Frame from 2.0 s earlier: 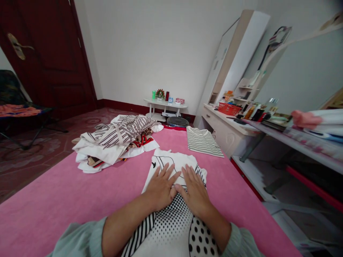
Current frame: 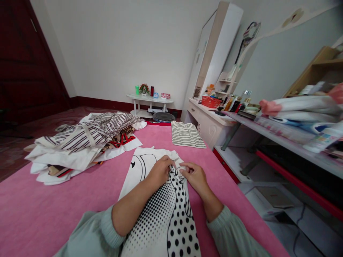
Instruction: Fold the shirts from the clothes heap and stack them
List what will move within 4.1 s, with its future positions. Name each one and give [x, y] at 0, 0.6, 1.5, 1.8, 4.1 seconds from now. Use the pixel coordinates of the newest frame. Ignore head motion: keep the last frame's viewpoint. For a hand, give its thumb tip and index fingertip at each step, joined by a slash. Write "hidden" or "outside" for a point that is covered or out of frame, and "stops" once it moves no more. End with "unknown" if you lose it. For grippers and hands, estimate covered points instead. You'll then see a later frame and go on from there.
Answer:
white shirt with black dots and cartoon print: [163, 203] [160, 201] [161, 200] [161, 202] [148, 187]
left hand: [167, 169]/[177, 168] [165, 164]/[175, 160] [171, 165]/[174, 167] [180, 190]/[179, 167] outside/[171, 232]

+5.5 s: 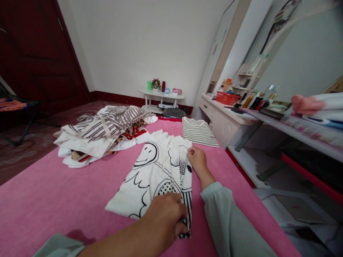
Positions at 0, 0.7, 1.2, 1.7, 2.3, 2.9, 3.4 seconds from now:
left hand: [186, 232]/[185, 222] [192, 239]/[191, 233] [152, 174]/[148, 172] [131, 198]/[133, 197] [167, 148]/[165, 139] [153, 167]/[148, 151] [142, 182]/[137, 176]
right hand: [191, 153]/[188, 152] [199, 150]/[197, 150] [184, 151]/[180, 151] [171, 161]/[168, 162] [179, 154]/[185, 145] [182, 162]/[190, 156] [187, 177]/[192, 178]

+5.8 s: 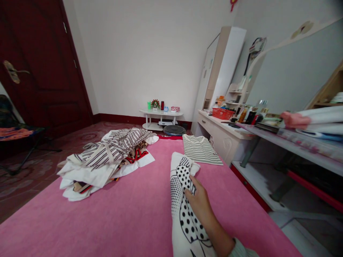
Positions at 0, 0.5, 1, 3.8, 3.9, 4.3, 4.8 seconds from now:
white shirt with black dots and cartoon print: [184, 200] [184, 201] [189, 204] hidden [204, 148] [203, 149] [202, 150]

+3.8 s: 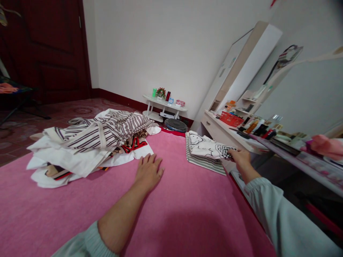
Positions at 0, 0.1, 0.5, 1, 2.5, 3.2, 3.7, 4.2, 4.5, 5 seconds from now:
white shirt with black dots and cartoon print: hidden [207, 151] [208, 153] [210, 159] stops
cream shirt with brown double stripes: [106, 130] [106, 130] [106, 130] [106, 130] [105, 135] [150, 191] [149, 193] [169, 186] [167, 186] [168, 192]
left hand: [163, 168]/[162, 159] [163, 168]/[162, 159] [163, 167]/[162, 159] [163, 168]/[162, 159] [97, 149]/[100, 142] [149, 205]/[150, 183] [132, 185]/[138, 180] [133, 188]/[139, 184] [129, 183]/[133, 165] [145, 239]/[158, 226]

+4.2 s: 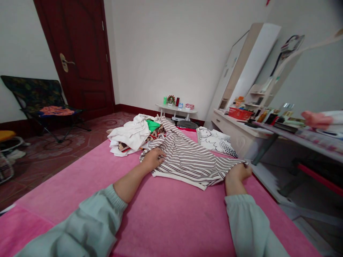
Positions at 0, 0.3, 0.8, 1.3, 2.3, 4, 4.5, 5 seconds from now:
cream shirt with brown double stripes: [186, 158] [185, 158] [186, 158] [189, 193] [168, 148] [174, 182] [177, 177] [180, 171]
left hand: [163, 159]/[167, 157] [161, 155]/[162, 145] [176, 176]/[182, 173] [179, 154]/[184, 151] [154, 146]/[150, 150] [166, 151]/[163, 145] unknown
right hand: [241, 159]/[239, 155] [217, 153]/[223, 153] [197, 153]/[202, 152] [178, 174]/[163, 167] [198, 139]/[200, 132] [199, 149]/[202, 146] unknown

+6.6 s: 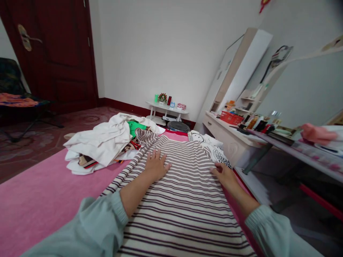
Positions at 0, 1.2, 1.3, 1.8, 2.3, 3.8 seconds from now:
cream shirt with brown double stripes: [178, 193] [178, 187] [180, 187] [170, 189] [163, 186] [163, 195]
left hand: [172, 164]/[166, 153] [167, 161]/[170, 154] [168, 161]/[170, 155] [165, 157]/[162, 149] [148, 136]/[150, 133] [161, 167]/[160, 156]

